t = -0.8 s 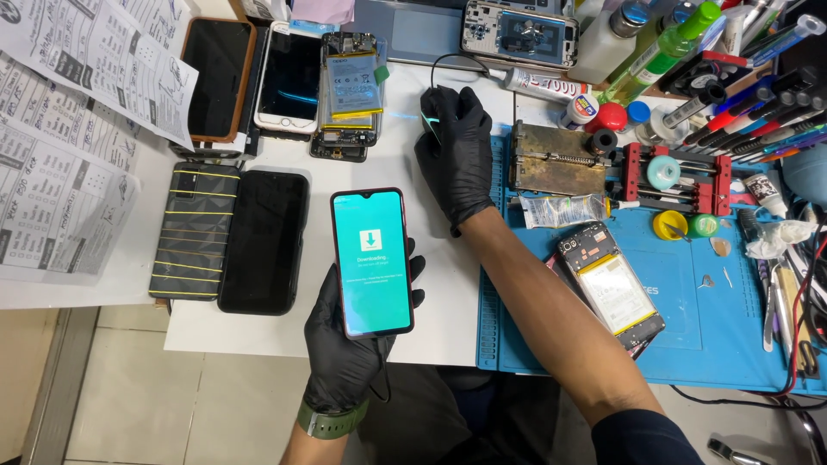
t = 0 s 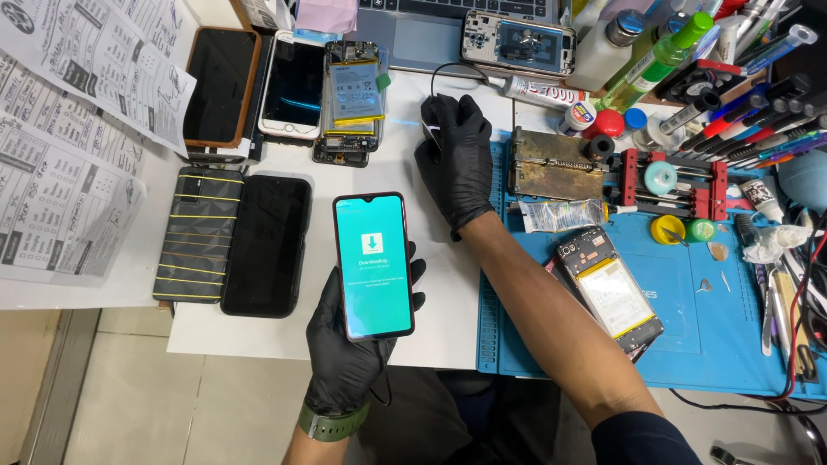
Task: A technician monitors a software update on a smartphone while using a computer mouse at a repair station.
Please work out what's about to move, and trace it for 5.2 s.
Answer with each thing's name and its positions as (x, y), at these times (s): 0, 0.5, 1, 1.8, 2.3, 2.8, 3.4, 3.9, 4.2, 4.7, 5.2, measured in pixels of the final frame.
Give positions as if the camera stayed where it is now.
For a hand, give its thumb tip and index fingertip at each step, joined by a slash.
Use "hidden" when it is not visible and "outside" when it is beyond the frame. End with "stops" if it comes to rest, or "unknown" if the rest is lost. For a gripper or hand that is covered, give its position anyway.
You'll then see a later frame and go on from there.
right hand: (432, 146)/(433, 101) (431, 146)/(433, 101) (430, 146)/(433, 101) (429, 145)/(434, 100) (429, 145)/(434, 100) (429, 145)/(432, 102) (429, 146)/(433, 100) (426, 144)/(421, 101) stops

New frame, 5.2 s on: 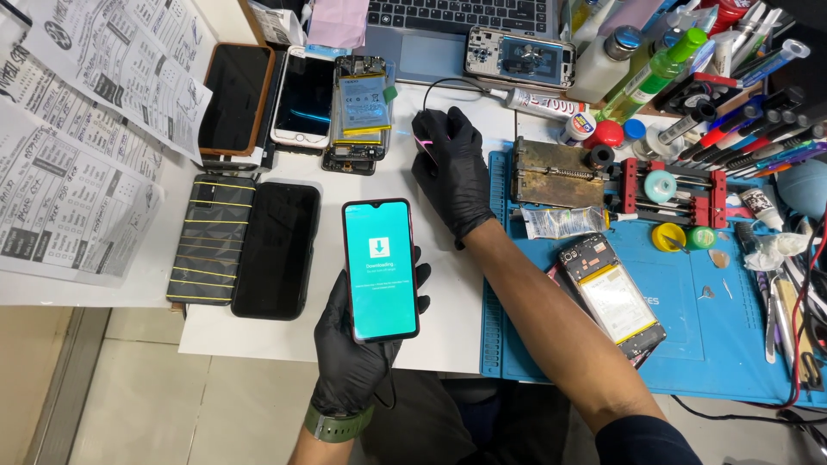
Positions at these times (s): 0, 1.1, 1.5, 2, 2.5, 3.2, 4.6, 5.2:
smartphone with teal screen: (381, 270) (381, 271) (381, 270) (381, 269) (381, 270) (381, 271) (380, 278) (385, 347)
black wired computer mouse: (435, 137) (439, 132) (438, 131) (438, 132) (437, 132) (428, 134) (444, 157) (444, 157)
left hand: (345, 274)/(390, 244) (344, 273)/(391, 245) (344, 271)/(390, 242) (344, 272)/(391, 245) (345, 272)/(389, 244) (344, 272)/(390, 244) (344, 285)/(385, 253) (352, 358)/(391, 314)
right hand: (427, 161)/(422, 118) (430, 149)/(425, 112) (431, 149)/(425, 112) (432, 155)/(424, 111) (431, 156)/(423, 111) (424, 158)/(413, 114) (418, 151)/(434, 105) (478, 455)/(467, 446)

